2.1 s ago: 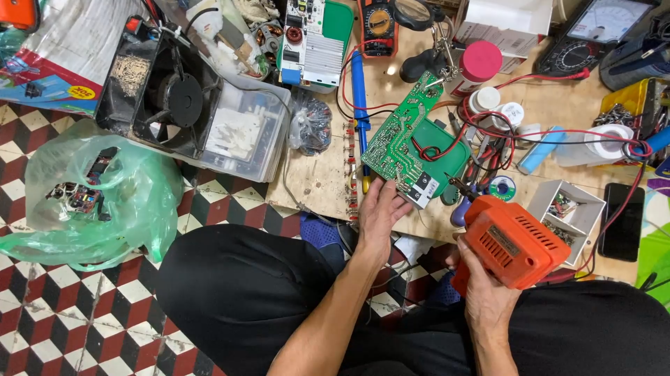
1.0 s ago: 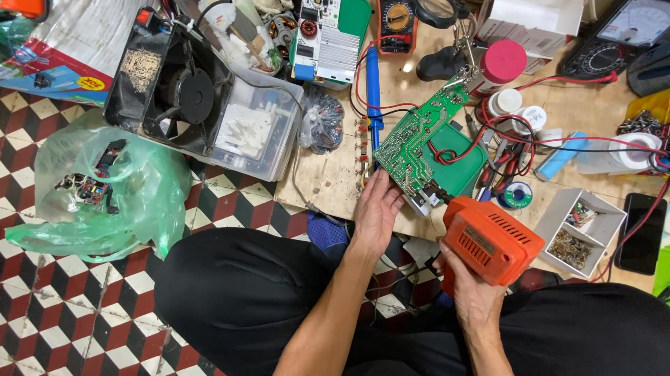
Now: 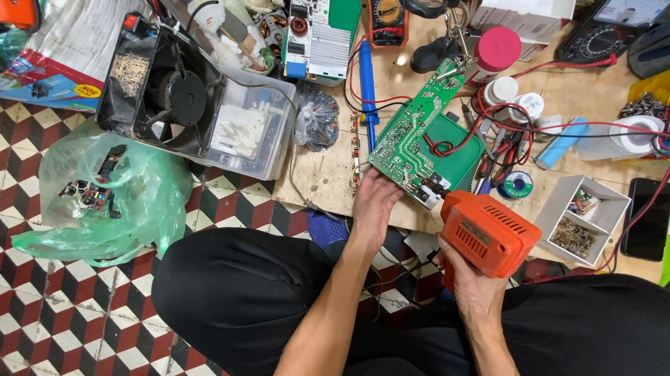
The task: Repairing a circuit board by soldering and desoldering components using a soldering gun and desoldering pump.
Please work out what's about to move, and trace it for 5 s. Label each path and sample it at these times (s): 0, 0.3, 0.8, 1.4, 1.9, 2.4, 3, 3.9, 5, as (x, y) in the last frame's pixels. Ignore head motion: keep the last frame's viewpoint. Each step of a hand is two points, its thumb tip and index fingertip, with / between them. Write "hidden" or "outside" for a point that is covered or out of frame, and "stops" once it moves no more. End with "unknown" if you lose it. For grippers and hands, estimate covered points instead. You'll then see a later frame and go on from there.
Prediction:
orange soldering gun: (486, 234) (485, 234) (504, 243) (497, 253) (495, 248) stops
left hand: (394, 186)/(386, 166) (393, 188)/(386, 167) (394, 171)/(406, 181) (403, 188)/(410, 190) (403, 191)/(411, 191) (404, 188)/(415, 187) (405, 186)/(419, 189) stops
right hand: (443, 239)/(472, 209) (443, 239)/(451, 234) (460, 247)/(478, 229) (457, 256)/(461, 256) (455, 250)/(461, 249) (454, 248)/(461, 246) (457, 246)/(459, 246) (455, 245)/(463, 237) (454, 245)/(454, 250)

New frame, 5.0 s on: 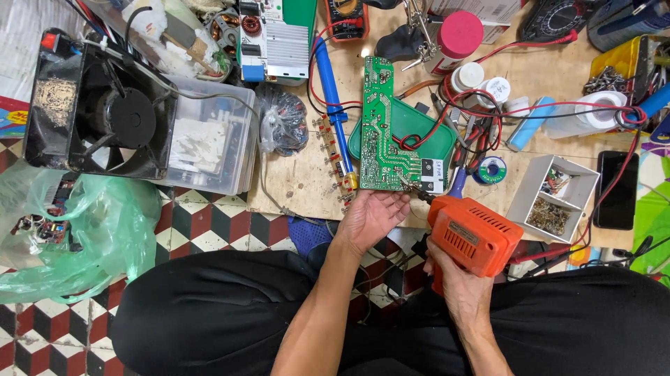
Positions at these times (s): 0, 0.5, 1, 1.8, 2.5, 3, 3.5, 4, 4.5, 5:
orange soldering gun: (471, 236) (471, 235) (474, 234) (476, 234) (521, 249) (543, 263) (540, 261) (536, 257) (529, 254) (527, 250)
right hand: (433, 242)/(433, 247) (431, 241)/(432, 245) (434, 238)/(438, 238) (434, 241)/(451, 217) (503, 272)/(475, 262) (541, 290)/(508, 283) (544, 289)/(510, 280) (539, 285)/(511, 300) (534, 277)/(504, 299) (531, 274)/(501, 297)

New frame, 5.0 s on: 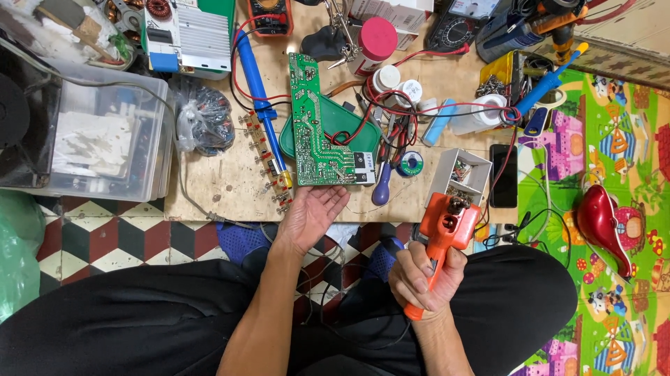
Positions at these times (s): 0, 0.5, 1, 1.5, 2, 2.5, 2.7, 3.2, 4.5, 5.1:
orange soldering gun: (446, 230) (440, 227) (421, 227) (399, 227) (410, 226) (395, 225) (393, 224) (387, 224) (391, 219) (395, 219)
right hand: (451, 251)/(429, 275) (445, 247)/(424, 270) (386, 237)/(372, 233) (367, 238)/(366, 237) (374, 233)/(370, 240) (364, 235)/(362, 235) (361, 233)/(360, 240) (357, 235)/(359, 233) (359, 229)/(359, 245) (364, 229)/(361, 237)

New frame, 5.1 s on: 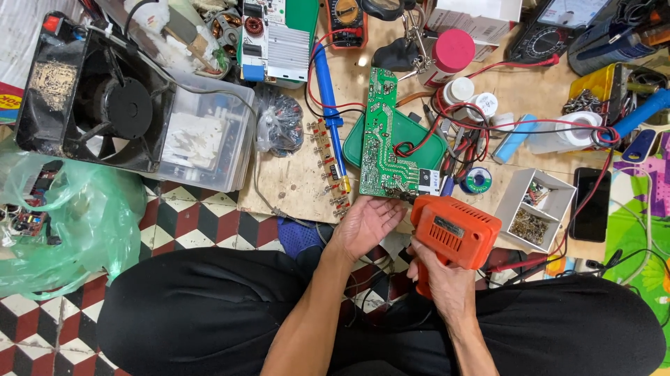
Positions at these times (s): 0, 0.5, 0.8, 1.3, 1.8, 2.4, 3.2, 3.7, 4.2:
orange soldering gun: (452, 234) (455, 236) (453, 238) (453, 238) (453, 237) (472, 250) (458, 247) (486, 259) (475, 251)
right hand: (418, 240)/(414, 248) (418, 243)/(414, 256) (416, 245)/(413, 254) (417, 245)/(415, 251) (417, 244)/(414, 258) (433, 252)/(431, 254) (421, 252)/(419, 260) (445, 258)/(445, 260) (436, 254)/(433, 259)

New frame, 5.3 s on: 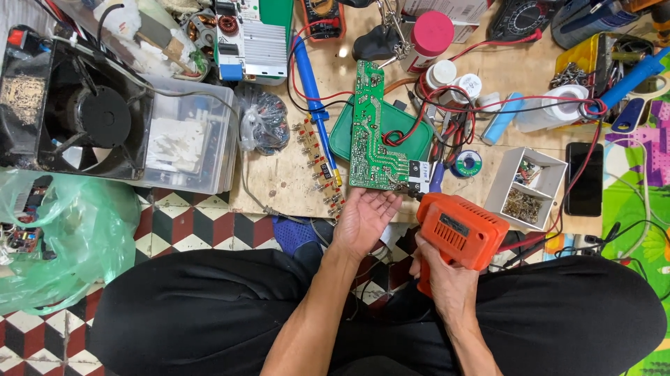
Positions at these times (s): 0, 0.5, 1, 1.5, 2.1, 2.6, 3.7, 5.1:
orange soldering gun: (460, 233) (461, 233) (460, 232) (465, 234) (480, 239) (473, 234) (468, 231) (449, 226)
left hand: (365, 181)/(380, 185) (365, 182)/(379, 186) (366, 183)/(378, 182) (378, 203)/(378, 186) (395, 191)/(384, 174) (392, 190)/(384, 171) (392, 191)/(379, 166) (378, 191)/(370, 179)
right hand: (421, 237)/(420, 248) (422, 237)/(418, 238) (422, 237)/(421, 251) (427, 239)/(423, 240) (440, 240)/(436, 243) (433, 238)/(429, 241) (430, 236)/(429, 245) (412, 234)/(412, 246)

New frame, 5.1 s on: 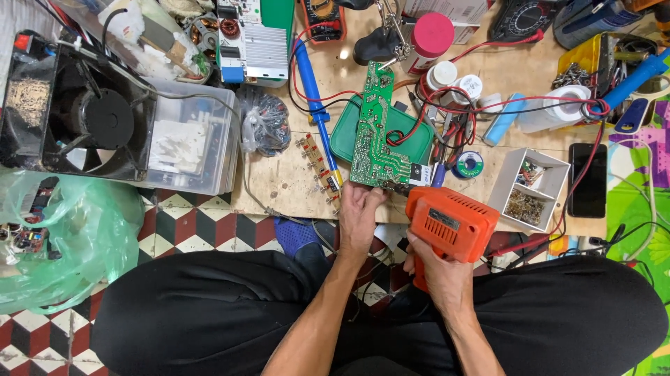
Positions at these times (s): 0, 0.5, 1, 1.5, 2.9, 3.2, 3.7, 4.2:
orange soldering gun: (449, 226) (443, 224) (443, 223) (466, 228) outside outside outside outside
black box capacitor: hidden hidden hidden (369, 197) (456, 207) (455, 185) (461, 180) (453, 183)
left hand: (378, 191)/(371, 179) (377, 193)/(372, 186) (374, 190)/(368, 195) (365, 199)/(363, 192) (467, 219)/(459, 196) (462, 200)/(457, 172) (466, 196)/(464, 168) (458, 197)/(457, 171)
right hand: (413, 234)/(412, 245) (408, 232)/(407, 242) (407, 231)/(406, 239) (425, 232)/(423, 231) outside outside outside outside

